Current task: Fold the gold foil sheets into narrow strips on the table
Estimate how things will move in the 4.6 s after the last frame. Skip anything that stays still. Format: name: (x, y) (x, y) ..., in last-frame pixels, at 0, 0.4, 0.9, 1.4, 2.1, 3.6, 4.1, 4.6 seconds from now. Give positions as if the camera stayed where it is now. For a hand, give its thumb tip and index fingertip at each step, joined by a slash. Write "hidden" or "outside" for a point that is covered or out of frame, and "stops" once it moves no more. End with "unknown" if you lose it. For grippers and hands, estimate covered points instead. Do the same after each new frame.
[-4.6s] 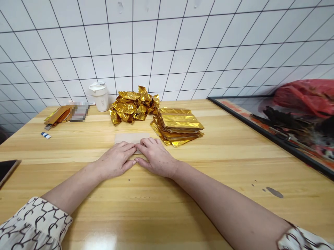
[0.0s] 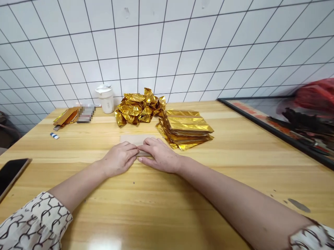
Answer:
left hand: (136, 155)/(140, 156) (135, 156)/(140, 156) (134, 156)/(134, 156) (130, 150)/(127, 154) (123, 146)/(122, 150) (122, 146)/(125, 134) (122, 146)/(126, 134) (122, 145)/(127, 133)
right hand: (138, 157)/(136, 151) (139, 159)/(138, 152) (144, 149)/(145, 154) (148, 148)/(145, 150) (155, 145)/(149, 147) (155, 142)/(149, 131) (156, 144)/(148, 132) (155, 144)/(150, 138)

